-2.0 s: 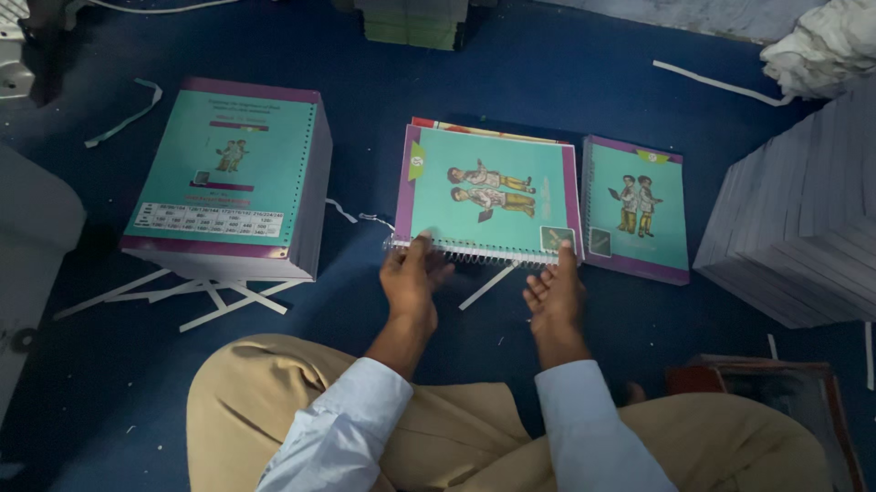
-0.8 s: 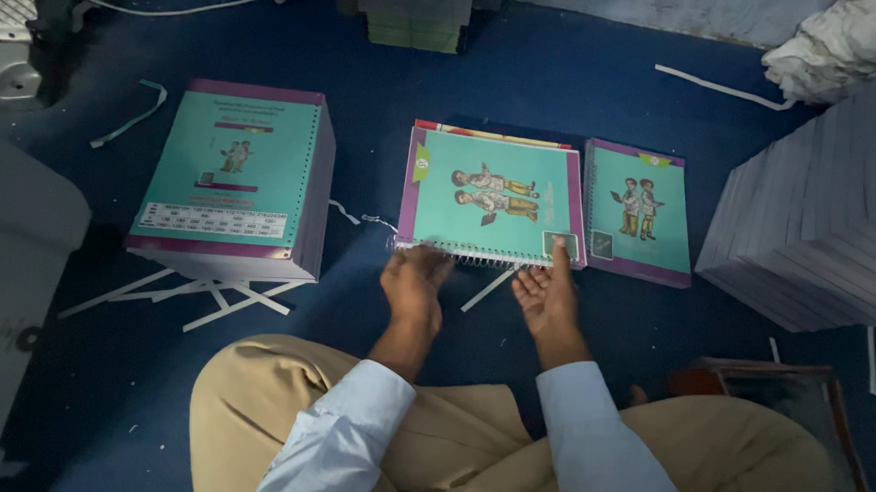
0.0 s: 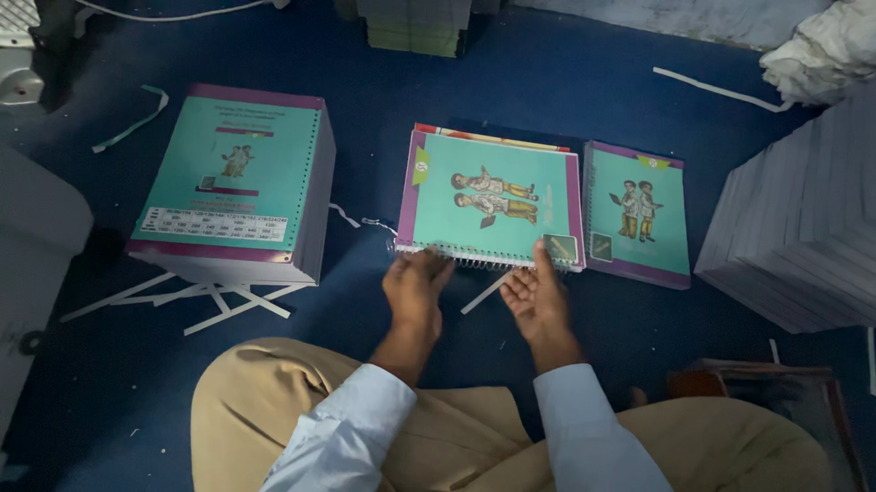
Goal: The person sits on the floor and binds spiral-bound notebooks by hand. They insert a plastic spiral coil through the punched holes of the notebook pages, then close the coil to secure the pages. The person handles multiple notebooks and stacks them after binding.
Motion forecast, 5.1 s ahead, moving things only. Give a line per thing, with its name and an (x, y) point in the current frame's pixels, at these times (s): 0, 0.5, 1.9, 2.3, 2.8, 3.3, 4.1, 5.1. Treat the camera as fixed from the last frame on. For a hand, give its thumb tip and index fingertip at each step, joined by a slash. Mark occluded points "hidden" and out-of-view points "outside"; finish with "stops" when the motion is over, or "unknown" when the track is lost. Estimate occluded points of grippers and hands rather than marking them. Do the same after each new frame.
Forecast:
left hand: (427, 249)/(431, 246) (423, 240)/(428, 247) (417, 230)/(424, 244) (414, 232)/(424, 244) (413, 232)/(425, 243) (413, 235)/(424, 245) (428, 231)/(421, 248) (413, 240)/(426, 240)
right hand: (539, 244)/(524, 259) (525, 255)/(519, 255) (549, 252)/(535, 260) (574, 265)/(566, 262) (575, 260)/(562, 267) (577, 258)/(559, 267) (579, 258)/(558, 264) (536, 249)/(532, 260)

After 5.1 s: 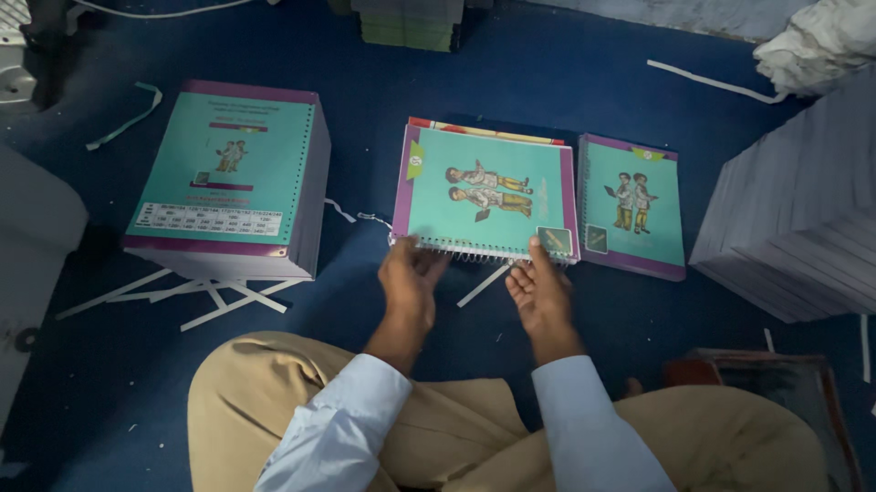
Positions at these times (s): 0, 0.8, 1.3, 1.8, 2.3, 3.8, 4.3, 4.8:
left hand: (410, 233)/(422, 234) (451, 249)/(448, 240) (440, 235)/(444, 241) (457, 241)/(448, 250) (417, 235)/(420, 252) (402, 229)/(409, 240) (398, 245)/(404, 234) (409, 233)/(406, 248)
right hand: (533, 240)/(529, 252) (530, 237)/(516, 254) (505, 246)/(508, 249) (527, 253)/(519, 249) (538, 243)/(527, 254) (578, 249)/(557, 258) (582, 256)/(562, 254) (578, 243)/(561, 249)

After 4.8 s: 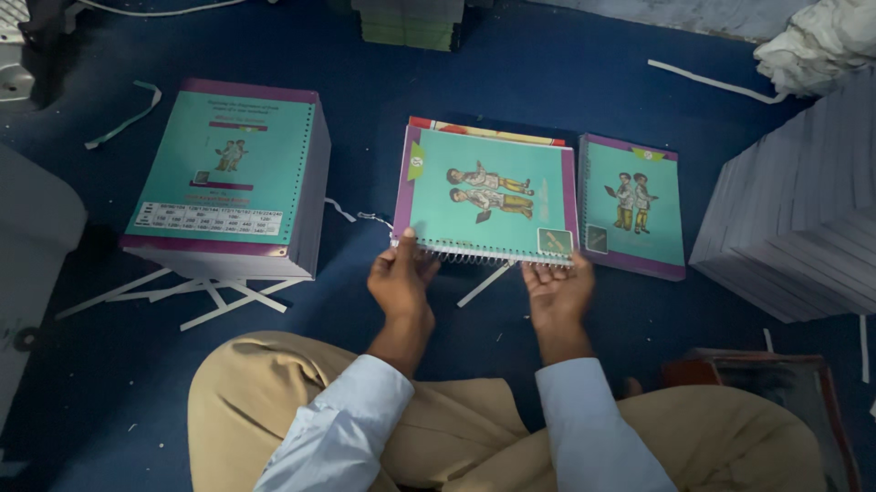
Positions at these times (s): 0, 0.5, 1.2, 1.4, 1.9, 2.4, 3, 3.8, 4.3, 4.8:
teal and purple spiral notebook: (486, 193) (485, 192) (486, 192) (486, 191) (484, 192) (483, 192) (482, 194) (500, 188) (495, 243) (480, 249)
left hand: (408, 233)/(405, 248) (415, 236)/(419, 246) (406, 229)/(410, 243) (413, 234)/(422, 234) (446, 240)/(450, 237) (455, 237)/(449, 250) (389, 228)/(381, 225) (408, 209)/(388, 181) (402, 210)/(387, 191) (409, 234)/(388, 205)
right hand: (577, 243)/(560, 249) (584, 242)/(548, 252) (559, 243)/(546, 245) (558, 248)/(548, 245) (542, 246)/(529, 244) (561, 244)/(541, 242) (586, 248)/(588, 245) (596, 213)/(617, 196) (593, 226)/(608, 213) (546, 246)/(560, 223)

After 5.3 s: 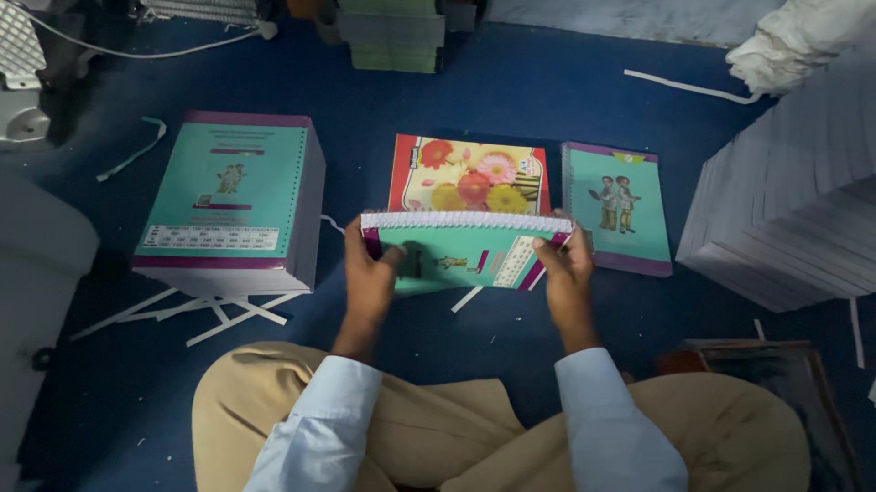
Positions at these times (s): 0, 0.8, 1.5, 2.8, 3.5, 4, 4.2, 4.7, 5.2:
left hand: (400, 251)/(373, 213) (541, 232)/(554, 207) (553, 232)/(559, 212) (551, 240)/(557, 219) (553, 242)/(562, 211) (551, 244)/(558, 212) (548, 244)/(555, 204) (476, 221)/(485, 208) (476, 238)/(489, 216)
right hand: (539, 242)/(554, 214) (548, 241)/(561, 215) (563, 230)/(557, 229) (568, 226)/(569, 229) (568, 222)/(571, 229) (562, 222)/(563, 221) (561, 231)/(562, 204) (540, 235)/(554, 201) (546, 231)/(555, 207)

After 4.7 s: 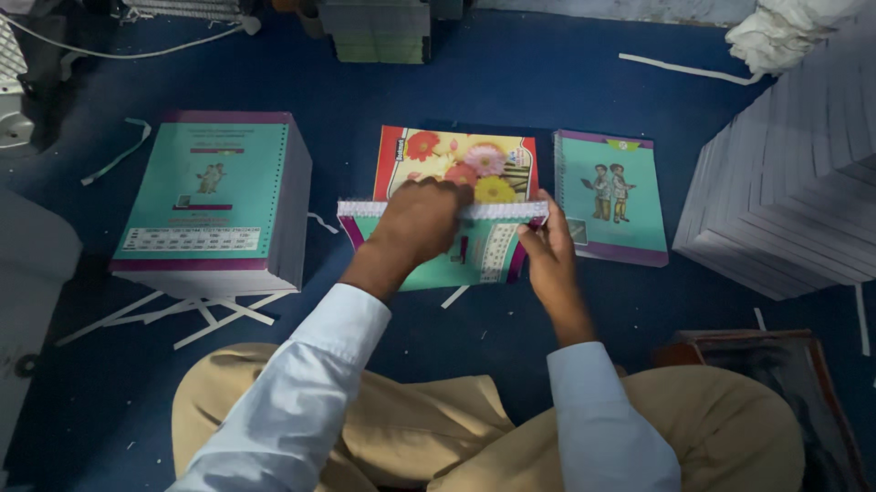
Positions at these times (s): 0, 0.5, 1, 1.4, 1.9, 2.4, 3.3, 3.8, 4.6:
teal and purple spiral notebook: (443, 246) (449, 250) (472, 229) (470, 212) (482, 229) (476, 256) (442, 259) (436, 258) (433, 252)
left hand: (453, 216)/(462, 202) (452, 234)/(465, 210) (472, 188)/(474, 123) (472, 152)/(472, 88) (446, 183)/(475, 137) (440, 227)/(450, 194) (432, 252)/(427, 224) (525, 249)/(523, 214) (528, 236)/(535, 206)
right hand: (522, 228)/(536, 193) (527, 224)/(537, 199) (534, 221)/(546, 227) (504, 231)/(491, 227) (509, 226)/(453, 249) (513, 241)/(453, 262) (518, 251)/(518, 228) (529, 247)/(526, 218) (544, 232)/(541, 225)

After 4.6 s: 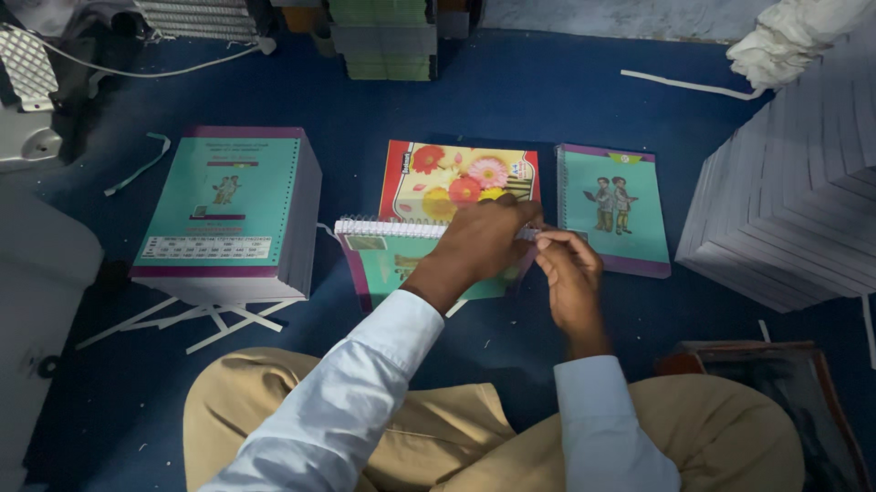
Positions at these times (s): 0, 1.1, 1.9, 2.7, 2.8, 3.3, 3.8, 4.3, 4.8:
left hand: (530, 247)/(537, 217) (529, 262)/(540, 231) (532, 242)/(534, 218) (529, 244)/(531, 217) (527, 246)/(531, 218) (521, 255)/(526, 226) (521, 252)/(520, 223) (428, 240)/(438, 207) (410, 274)/(416, 243)
right hand: (547, 243)/(544, 236) (553, 242)/(548, 234) (554, 236)/(547, 230) (545, 234)/(542, 231) (543, 231)/(541, 228) (540, 235)/(539, 231) (530, 237)/(533, 216) (519, 245)/(523, 219) (463, 270)/(456, 226)

